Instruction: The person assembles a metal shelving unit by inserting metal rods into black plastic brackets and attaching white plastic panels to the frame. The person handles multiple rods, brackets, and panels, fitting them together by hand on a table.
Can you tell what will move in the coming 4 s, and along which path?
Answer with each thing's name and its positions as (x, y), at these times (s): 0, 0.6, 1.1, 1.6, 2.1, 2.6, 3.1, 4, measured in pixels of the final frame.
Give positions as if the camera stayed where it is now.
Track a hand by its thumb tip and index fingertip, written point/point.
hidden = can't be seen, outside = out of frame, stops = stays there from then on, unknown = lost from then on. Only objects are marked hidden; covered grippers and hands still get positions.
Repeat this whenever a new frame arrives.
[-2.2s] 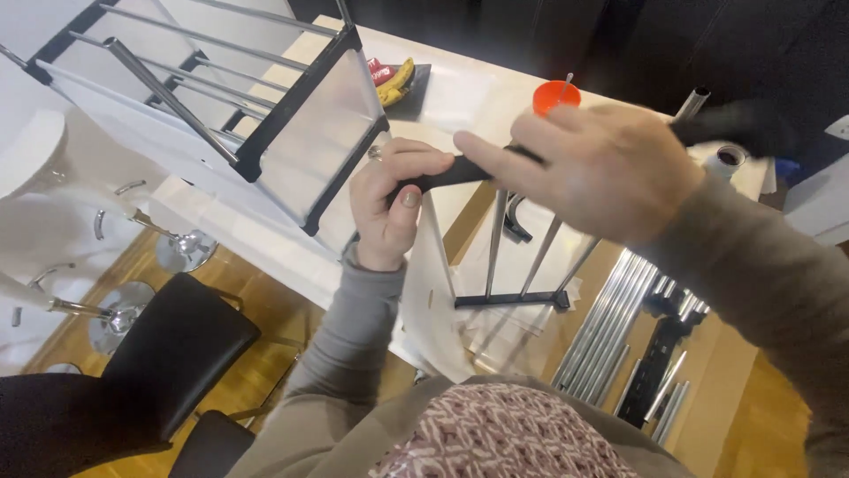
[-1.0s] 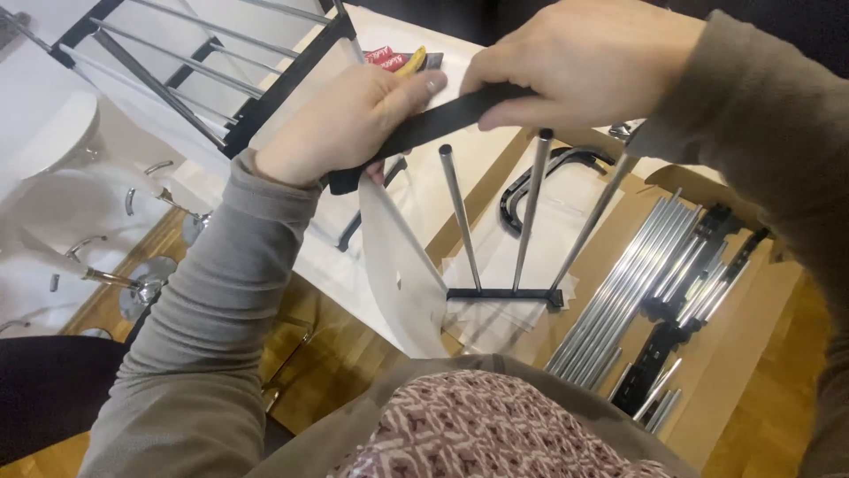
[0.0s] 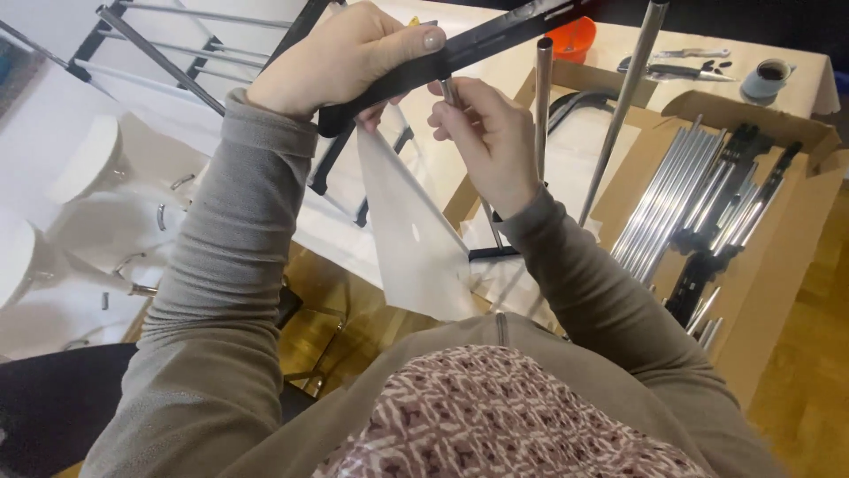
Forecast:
black plastic bracket: (471, 46) (490, 50) (488, 49) (520, 40) (522, 48) (543, 32) (525, 21) (503, 48)
metal rod shelf with white panel: (484, 186) (490, 191) (487, 187) (491, 187) (497, 159) (503, 95) (505, 91) (510, 178)
left hand: (442, 32)/(397, 106) (467, 30)/(412, 103) (467, 30)/(418, 99) (469, 35)/(435, 99) (457, 47)/(428, 104) (473, 61)/(419, 95) (469, 48)/(400, 79) (457, 41)/(400, 115)
right hand: (445, 106)/(432, 91) (446, 101)/(440, 93) (449, 102)/(440, 91) (512, 54)/(483, 7) (502, 32)/(491, 62) (502, 11)/(498, 39) (503, 6)/(471, 21) (531, 47)/(519, 21)

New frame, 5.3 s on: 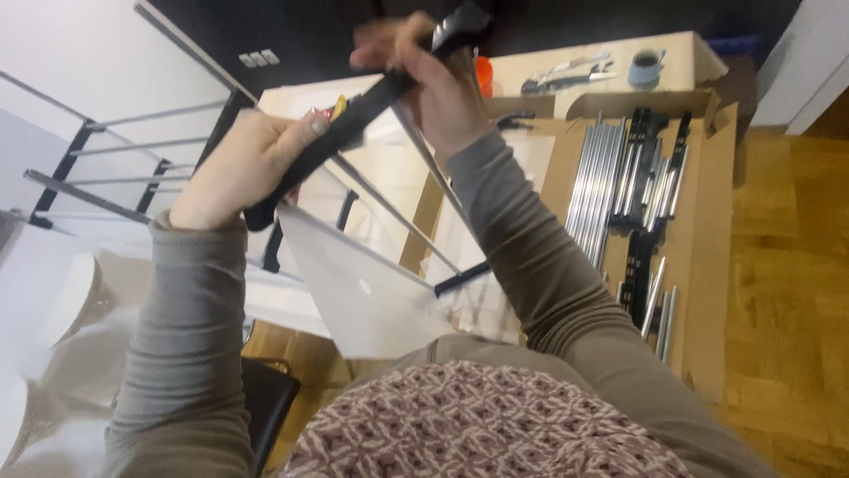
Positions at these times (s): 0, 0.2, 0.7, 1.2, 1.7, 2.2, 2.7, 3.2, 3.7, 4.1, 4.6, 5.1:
black plastic bracket: (365, 109) (364, 107) (359, 93) (365, 75) (354, 54) (367, 53) (377, 52) (375, 49) (358, 53) (370, 11) (365, 4) (375, 23)
metal rod shelf with white panel: (411, 212) (412, 203) (393, 169) (406, 197) (402, 187) (418, 186) (435, 176) (434, 171) (428, 168) (429, 89) (413, 30) (399, 92)
left hand: (327, 115)/(298, 190) (321, 119)/(292, 180) (321, 91)/(314, 151) (443, 36)/(419, 33) (409, 14)/(418, 23) (427, 9)/(419, 7) outside/(421, 4) outside outside/(448, 6) (424, 18)/(428, 63) outside/(426, 37) outside/(438, 11)
right hand: (397, 44)/(402, 60) (391, 46)/(406, 69) (402, 22)/(403, 52) (403, 69)/(391, 51) (447, 30)/(431, 33) (440, 31)/outside (450, 43)/(444, 25) (450, 32)/(451, 17) outside outside outside outside

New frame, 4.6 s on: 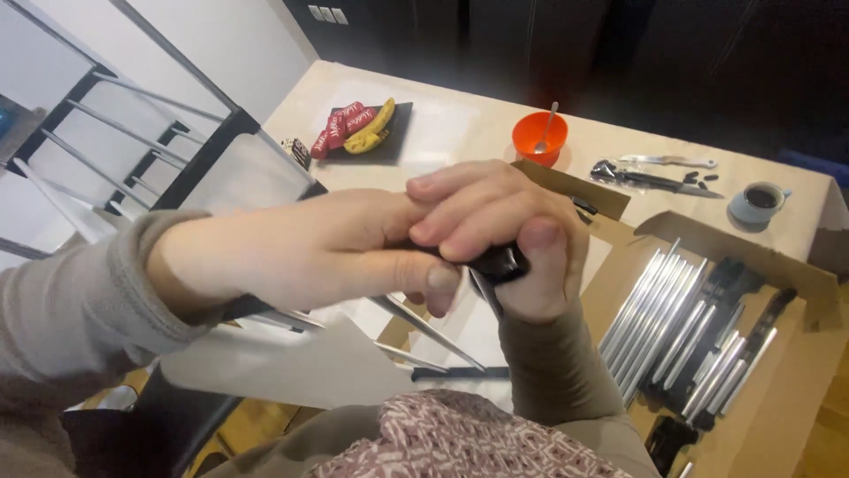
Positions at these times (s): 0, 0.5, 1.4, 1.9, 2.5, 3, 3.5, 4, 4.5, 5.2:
black plastic bracket: (358, 272) (427, 233) (530, 371) (559, 349) (519, 336) (490, 283) (526, 275) (508, 266) (590, 222) outside
metal rod shelf with white panel: (418, 339) (412, 353) (365, 399) (357, 405) (370, 429) (359, 425) (401, 393) (385, 400) (478, 338) (459, 353)
left hand: (453, 281)/(446, 309) (470, 305)/(478, 270) (15, 440)/(193, 377) (93, 399)/(254, 394) (230, 377)/(274, 373) (222, 375)/(245, 378) (258, 363)/(274, 328) (199, 382)/(231, 387) (359, 352)/(386, 320) outside/(361, 465)
right hand: (548, 225)/(450, 250) (566, 232)/(492, 256) (379, 273)/(431, 322) (281, 300)/(347, 296) (116, 328)/(167, 279) (56, 343)/(126, 285) (146, 318)/(93, 284) (325, 233)/(406, 172) (692, 317)/(690, 288) outside

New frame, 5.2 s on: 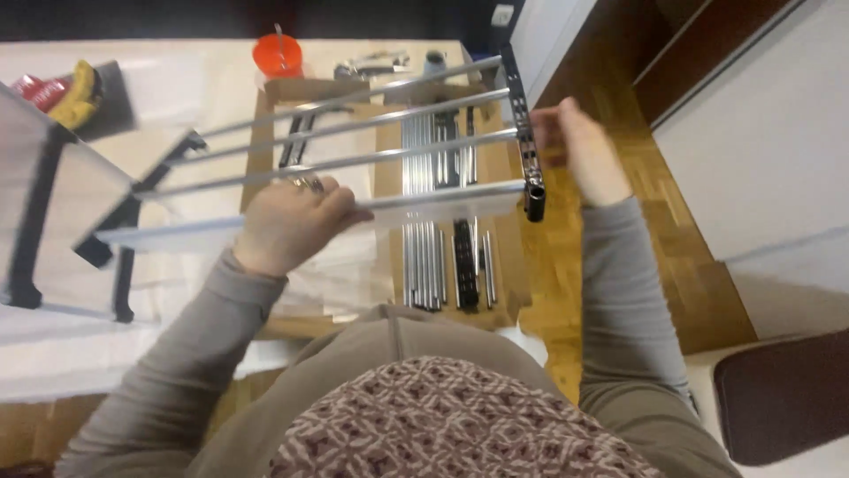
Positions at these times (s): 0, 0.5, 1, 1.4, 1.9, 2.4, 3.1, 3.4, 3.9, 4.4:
black plastic bracket: (521, 126) (504, 150) (476, 160) (483, 207) (501, 236) (448, 230) (429, 237) (425, 239) (425, 239) hidden
metal rod shelf with white panel: (345, 153) (328, 186) (316, 215) (323, 264) (351, 258) (313, 250) (300, 254) (272, 258) stops
translucent plastic side panel: (332, 212) (332, 212) (332, 212) (332, 212) (332, 212) (332, 212) (332, 212) (324, 201) (300, 156) (165, 93)
left hand: (374, 216)/(332, 212) (378, 241)/(347, 236) (367, 256)/(363, 245) (210, 348)/(177, 339) (277, 301)/(247, 297) (229, 294)/(215, 288) (237, 286)/(226, 278) (253, 282)/(244, 271) (265, 242)/(263, 234) (268, 154)/(247, 119)
right hand: (568, 102)/(527, 121) (505, 180)/(491, 187) (483, 190)/(478, 209) (504, 244)/(505, 256) (502, 261)/(497, 259) (444, 254)/(440, 244) (376, 173)/(373, 167) (359, 173)/(359, 159) (357, 120)/(358, 114) (310, 139)/(311, 127)

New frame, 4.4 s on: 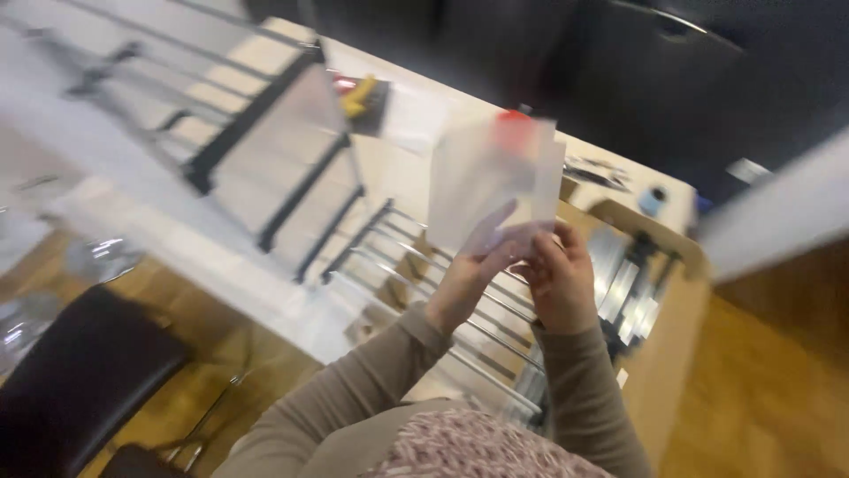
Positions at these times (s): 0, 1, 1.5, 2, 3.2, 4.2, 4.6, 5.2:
translucent plastic side panel: (494, 186) outside outside outside outside outside outside outside
left hand: (513, 242)/(506, 200) outside outside outside outside outside outside outside
right hand: (540, 235)/(546, 225) outside outside outside outside outside outside outside

